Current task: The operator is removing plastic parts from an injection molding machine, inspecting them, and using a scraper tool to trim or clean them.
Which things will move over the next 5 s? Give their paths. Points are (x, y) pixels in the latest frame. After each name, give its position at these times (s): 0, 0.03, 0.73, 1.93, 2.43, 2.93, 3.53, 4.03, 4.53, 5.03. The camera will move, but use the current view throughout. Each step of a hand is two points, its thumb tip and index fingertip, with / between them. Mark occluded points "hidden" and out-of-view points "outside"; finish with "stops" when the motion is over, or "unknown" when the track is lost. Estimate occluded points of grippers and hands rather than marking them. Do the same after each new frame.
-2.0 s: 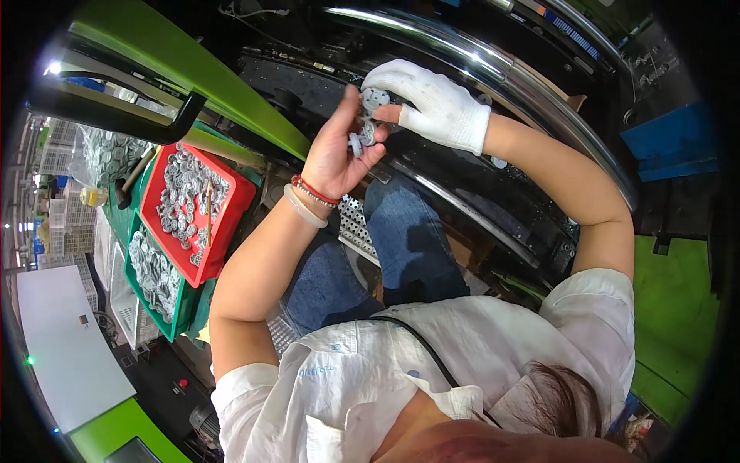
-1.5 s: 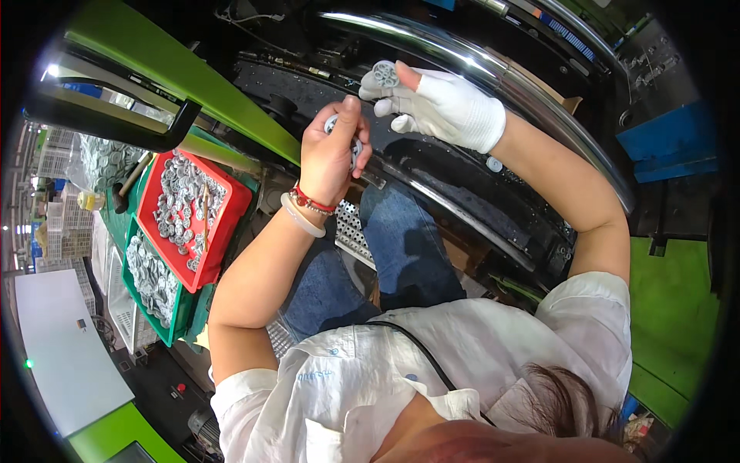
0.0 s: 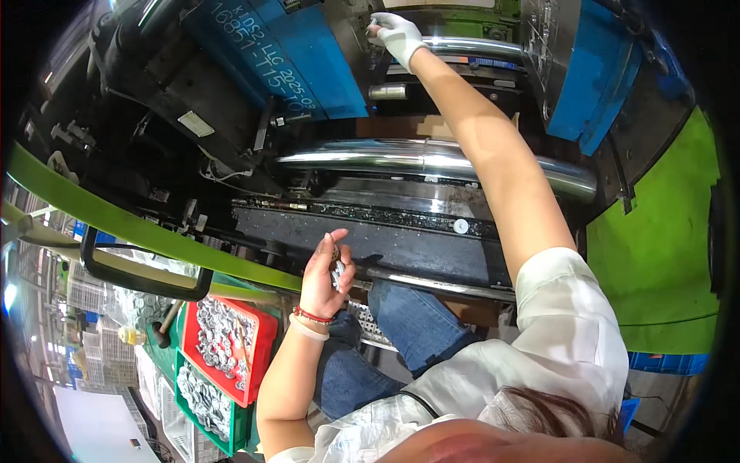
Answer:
bunch of small grey ribbed discs: (338, 271) (337, 271) (337, 277) (355, 280) (336, 273) (333, 276) stops
left hand: (323, 238)/(344, 233) (323, 238)/(344, 233) (326, 241)/(347, 239) (360, 253)/(364, 253) (327, 238)/(341, 244) (322, 239)/(339, 253) (314, 238)/(337, 242) (317, 239)/(342, 245) stops
right hand: (371, 27)/(372, 16) (370, 28)/(370, 16) (366, 20)/(364, 15) (346, 260)/(339, 254) (329, 227)/(328, 225) (339, 244)/(325, 232) (393, 17)/(390, 10) (384, 13)/(379, 14) (377, 11)/(378, 4) (378, 11)/(376, 4)

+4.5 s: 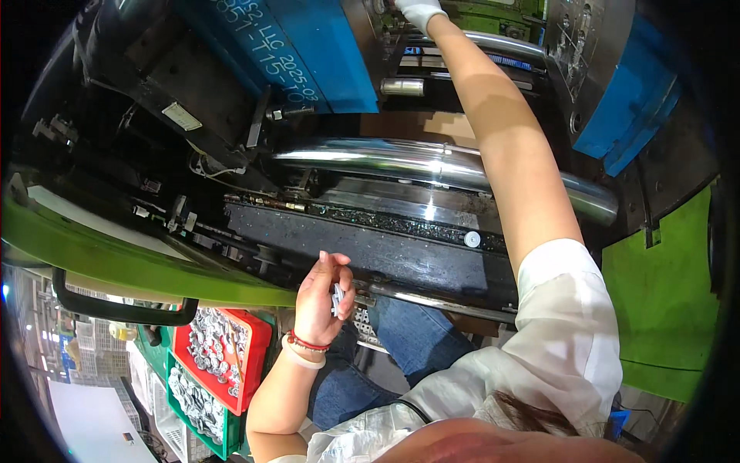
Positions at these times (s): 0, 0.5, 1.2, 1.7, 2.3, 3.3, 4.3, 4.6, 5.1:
grey ribbed disc: hidden hidden hidden hidden (325, 247) outside hidden hidden hidden
left hand: (319, 253)/(345, 261) (318, 256)/(346, 263) (306, 251)/(335, 247) (305, 255)/(319, 233) (318, 252)/(340, 257) (343, 254)/(352, 247) (346, 256)/(354, 249) (346, 257)/(355, 250) (338, 250)/(351, 246)
right hand: outside outside (342, 211)/(337, 206) (341, 279)/(347, 276) (329, 242)/(319, 236) outside outside outside outside

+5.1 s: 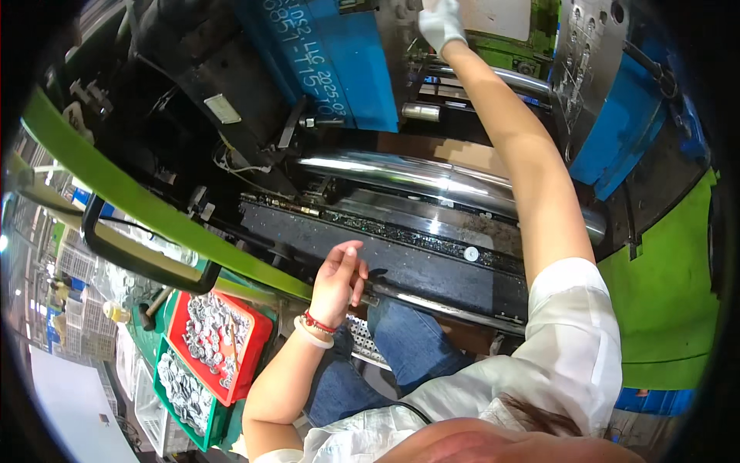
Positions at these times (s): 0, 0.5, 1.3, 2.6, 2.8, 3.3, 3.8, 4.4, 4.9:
grey ribbed disc: hidden (339, 284) (337, 233) hidden hidden hidden hidden hidden hidden
left hand: (351, 247)/(362, 247) (311, 244)/(345, 238) (331, 242)/(340, 243) (333, 245)/(347, 241) (329, 246)/(346, 241) (323, 252)/(342, 244) stops
right hand: (430, 7)/outside (351, 287)/(344, 277) (350, 244)/(324, 220) outside outside outside stops

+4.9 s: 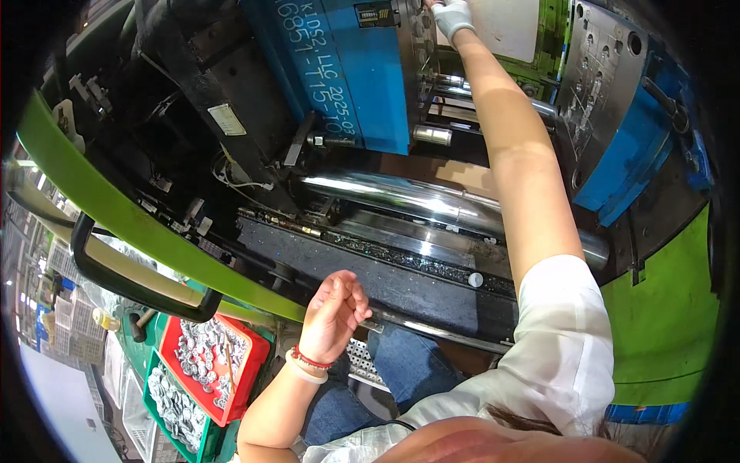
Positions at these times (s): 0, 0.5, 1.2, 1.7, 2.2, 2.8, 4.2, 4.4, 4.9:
right hand: (430, 0)/outside (430, 1)/outside (427, 1)/outside (431, 1)/outside (432, 0)/outside outside (383, 405)/(372, 400) (380, 412)/(369, 404) (364, 363)/(353, 349)

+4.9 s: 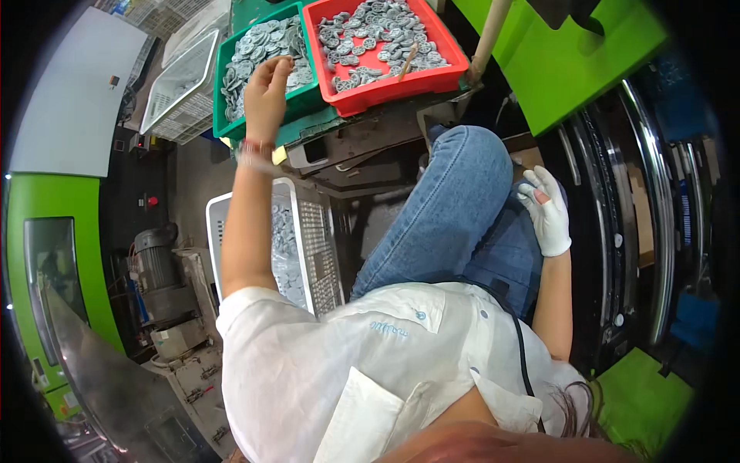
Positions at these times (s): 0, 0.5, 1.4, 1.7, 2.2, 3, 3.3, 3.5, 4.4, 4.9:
flat grey disc with holes: hidden hidden hidden hidden (591, 147) (633, 176) (640, 168) (640, 169) (703, 152) (697, 141)
left hand: (284, 63)/(291, 61) (301, 82)/(292, 76) (282, 67)/(279, 65) (276, 59)/(274, 57) (586, 139)/(589, 130) (633, 162)/(622, 171) (633, 157)/(624, 168) (633, 159)/(625, 169) (626, 155)/(625, 175) (622, 151)/(620, 169)
right hand: (542, 188)/(535, 170) (548, 186)/(539, 172) (548, 188)/(538, 173) (547, 188)/(538, 174) (599, 152)/(593, 138) (630, 187)/(643, 177) (629, 183)/(650, 165) (635, 186)/(648, 162) unknown

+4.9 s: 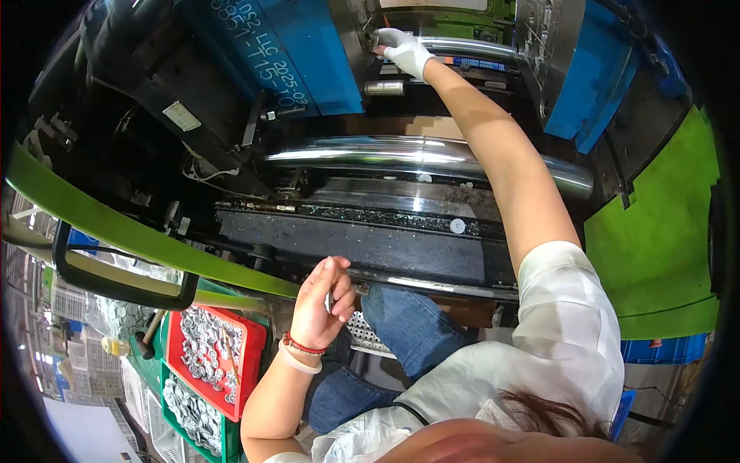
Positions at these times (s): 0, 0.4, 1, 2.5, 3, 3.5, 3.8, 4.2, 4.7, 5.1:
flat grey disc with holes: (328, 302) (330, 301) hidden (326, 257) (335, 268) hidden hidden hidden hidden hidden
right hand: (374, 49)/(373, 36) (369, 48)/(372, 37) (366, 43)/(368, 38) (334, 267)/(332, 245) (340, 288)/(321, 250) (385, 35)/(386, 29) (376, 30)/(373, 25) (372, 28)/(372, 23) (380, 29)/(379, 25) (383, 33)/(379, 26)

